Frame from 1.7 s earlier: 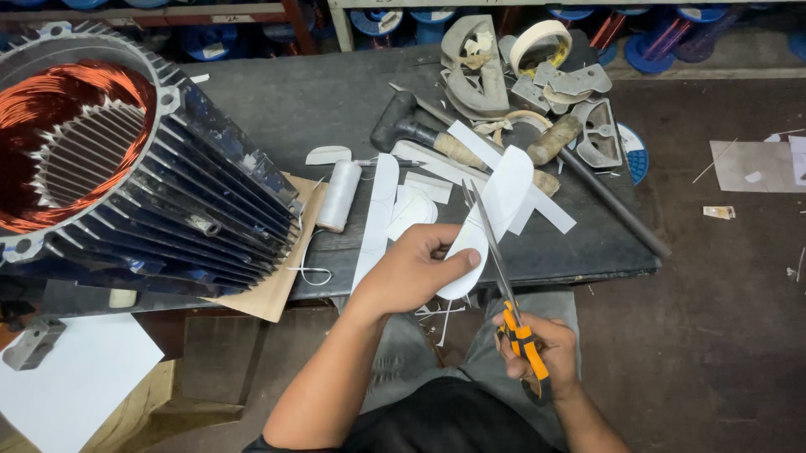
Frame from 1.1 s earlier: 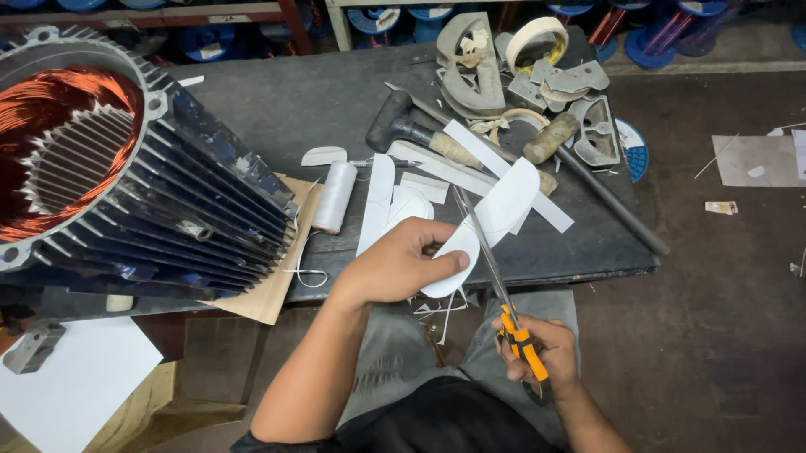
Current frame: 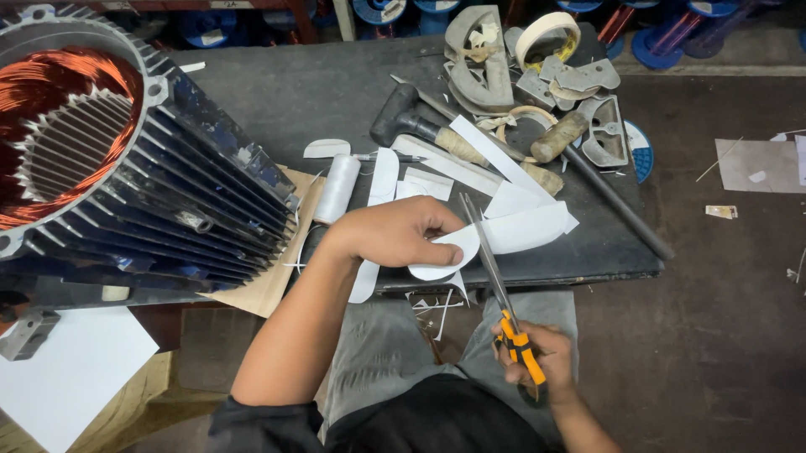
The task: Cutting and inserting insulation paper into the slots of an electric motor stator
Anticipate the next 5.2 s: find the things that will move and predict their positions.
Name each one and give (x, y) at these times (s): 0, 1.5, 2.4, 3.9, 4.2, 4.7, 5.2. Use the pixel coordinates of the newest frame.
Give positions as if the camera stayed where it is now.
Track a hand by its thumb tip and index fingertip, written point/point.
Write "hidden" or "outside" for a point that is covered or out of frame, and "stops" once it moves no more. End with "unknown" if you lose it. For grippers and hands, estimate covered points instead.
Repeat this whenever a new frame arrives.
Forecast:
orange-handled scissors: (508, 316) (570, 310) (528, 298) (524, 301) (525, 306) stops
short rounded white paper piece: (506, 234) (480, 174) (494, 227) (481, 227) (478, 228) (475, 226) (482, 234)
left hand: (462, 256)/(441, 262) (486, 183)/(477, 166) (509, 235)/(496, 224) (500, 238)/(489, 225) (498, 241)/(484, 227) (493, 243)/(479, 217) (501, 250)/(488, 236)
right hand: (506, 377)/(494, 328) (569, 366)/(538, 321) (520, 355)/(504, 304) (509, 362)/(504, 316) (514, 372)/(506, 322) (522, 376)/(509, 324) (526, 378)/(509, 325)

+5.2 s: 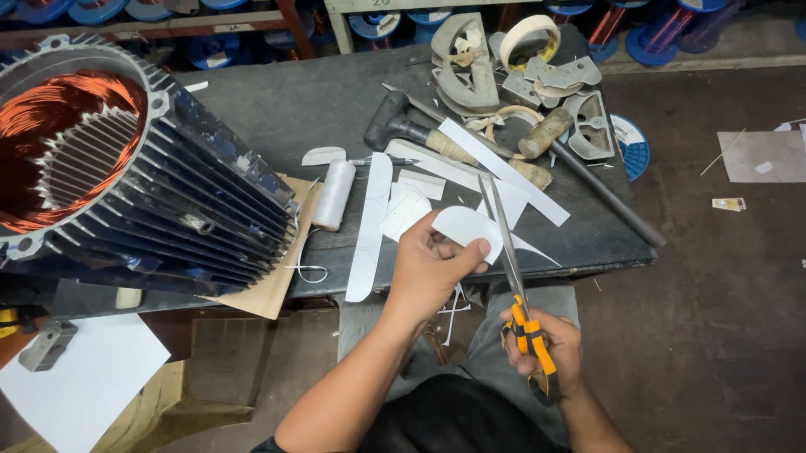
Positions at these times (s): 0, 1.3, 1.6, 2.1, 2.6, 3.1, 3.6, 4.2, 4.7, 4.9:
orange-handled scissors: (520, 301) (520, 308) (519, 309) (517, 310) (514, 311) (547, 304) (549, 310) (528, 324) (556, 257) (526, 238)
short rounded white paper piece: (469, 229) (468, 228) (466, 228) (465, 228) (465, 227) (413, 215) (404, 218) stops
long white paper strip with traced curves: (370, 226) (370, 226) (370, 226) (370, 226) (370, 226) (370, 226) (370, 227) (340, 264) (385, 405) (412, 251)
left hand: (487, 243)/(474, 231) (476, 246)/(445, 248) (471, 245)/(443, 246) (468, 246)/(454, 240) (469, 246)/(451, 241) (415, 230)/(398, 171) (363, 223)/(353, 216) (310, 311)/(304, 311) (300, 361)/(290, 335) (371, 223)/(356, 227)
right hand: (518, 368)/(502, 318) (517, 373)/(505, 322) (515, 370)/(505, 320) (512, 373)/(506, 322) (503, 371)/(501, 327) (541, 362)/(527, 316) (546, 366)/(530, 325) (518, 372)/(526, 332) (541, 291)/(562, 258) (511, 276)/(532, 240)

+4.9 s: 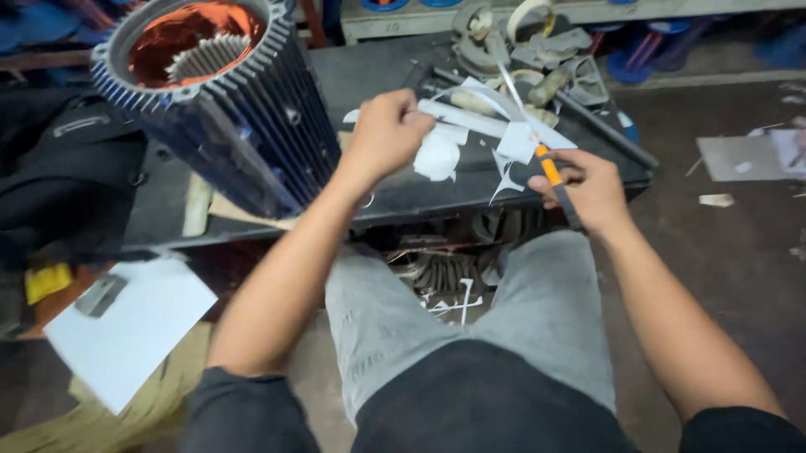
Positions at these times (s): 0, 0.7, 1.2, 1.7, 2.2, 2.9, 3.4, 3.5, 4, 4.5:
orange-handled scissors: (543, 152) outside outside outside outside outside outside outside outside outside
long white paper strip with traced curves: (463, 116) outside outside outside outside outside outside outside outside outside
left hand: (423, 119)/(410, 126) outside outside outside outside outside outside outside outside outside
right hand: (532, 184)/(547, 157) outside (434, 32)/outside (430, 23)/outside (427, 22)/outside (420, 20)/outside (414, 12)/outside (414, 19)/outside (415, 23)/(400, 1) (418, 10)/(403, 4)

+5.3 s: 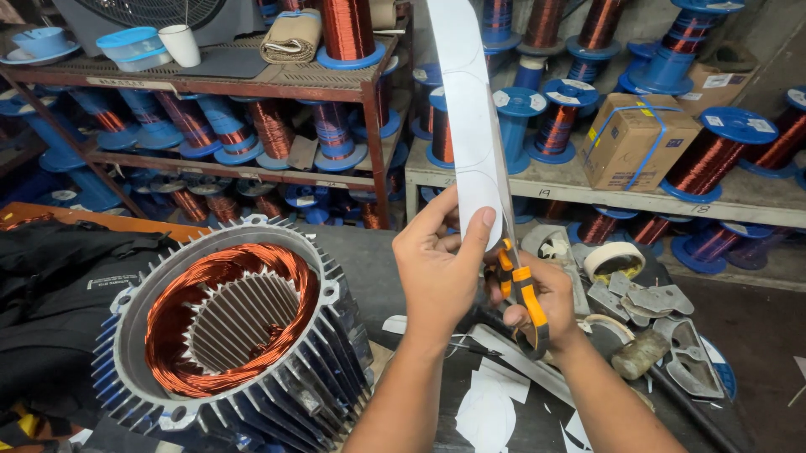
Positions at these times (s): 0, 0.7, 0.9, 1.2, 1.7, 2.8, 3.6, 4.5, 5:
orange-handled scissors: (511, 248) (536, 271) (530, 262) (532, 258) (529, 257) (518, 263) (512, 272) outside outside
long white paper strip with traced curves: (470, 116) (513, 134) (511, 118) (508, 125) (517, 129) (557, 124) (570, 161) (611, 380) (579, 448)
small half-round white paper cutout: hidden hidden hidden hidden hidden hidden (427, 239) (553, 451) (494, 423)
left hand: (492, 212)/(474, 186) (515, 235)/(495, 192) (509, 237)/(487, 181) (510, 234)/(490, 179) (501, 228)/(485, 178) (452, 226)/(470, 179) (430, 235)/(453, 194) (513, 409)/(544, 389) (474, 401)/(476, 364)
right hand: (503, 323)/(488, 278) (531, 353)/(516, 290) (539, 346)/(508, 276) (538, 339)/(503, 273) (525, 336)/(508, 275) (511, 339)/(504, 274) (511, 345)/(501, 283) outside outside

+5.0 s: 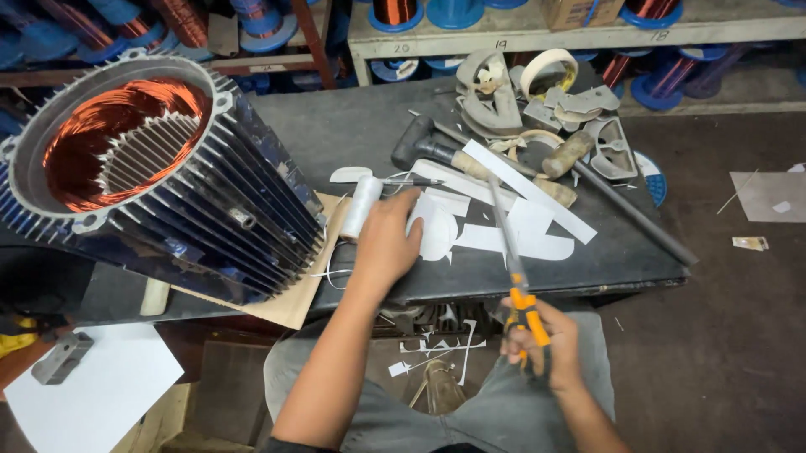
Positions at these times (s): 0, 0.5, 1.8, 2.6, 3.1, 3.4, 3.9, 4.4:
orange-handled scissors: (519, 282) (591, 311) (514, 310) (512, 311) (516, 316) (519, 323) (517, 332) (516, 339)
long white paper strip with traced curves: (514, 243) (532, 235) (431, 264) (423, 259) (417, 254) (416, 250) (416, 243) (422, 237)
small half-round white paper cutout: (424, 219) (432, 237) stops
left hand: (416, 220)/(416, 190) (497, 231)/(495, 235) (477, 261)/(468, 257) (472, 260)/(461, 254) (467, 265)/(458, 261) (465, 266)/(453, 258) (458, 270)/(440, 269) (455, 271)/(436, 280)
right hand: (512, 328)/(505, 301) (590, 366)/(558, 312) (512, 382)/(490, 314) (504, 380)/(495, 322) (508, 377)/(502, 327) (517, 391)/(505, 335) (519, 406)/(504, 345) (522, 411)/(505, 349)

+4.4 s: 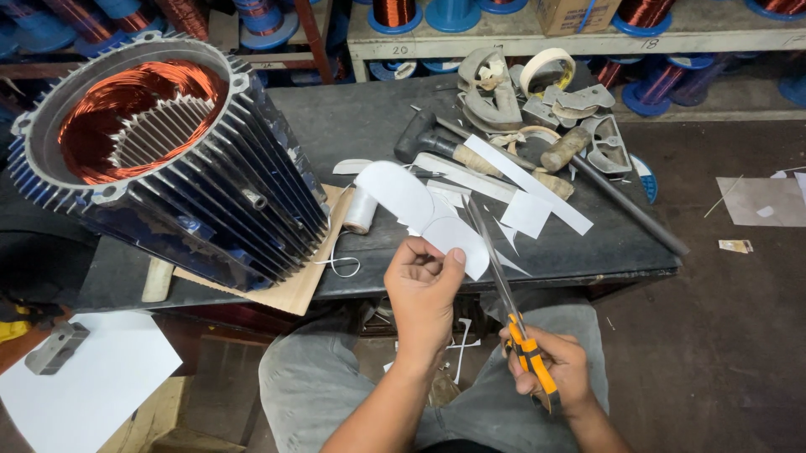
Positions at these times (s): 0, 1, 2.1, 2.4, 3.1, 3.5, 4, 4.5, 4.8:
long white paper strip with traced curves: (427, 218) (427, 205) (498, 220) (502, 221) (501, 222) stops
left hand: (459, 251)/(441, 259) (448, 246)/(431, 251) (487, 265)/(477, 263) (489, 267)/(479, 266) (488, 266)/(479, 266) (481, 265)/(474, 263) (482, 266)/(474, 264) (480, 267)/(473, 263) (471, 267)/(467, 262)
right hand: (521, 386)/(504, 330) (502, 373)/(503, 337) (513, 371)/(493, 315) (514, 373)/(494, 317) (511, 373)/(497, 319) (511, 373)/(497, 321) (515, 374)/(499, 322) (520, 378)/(502, 322) (524, 380)/(508, 323)

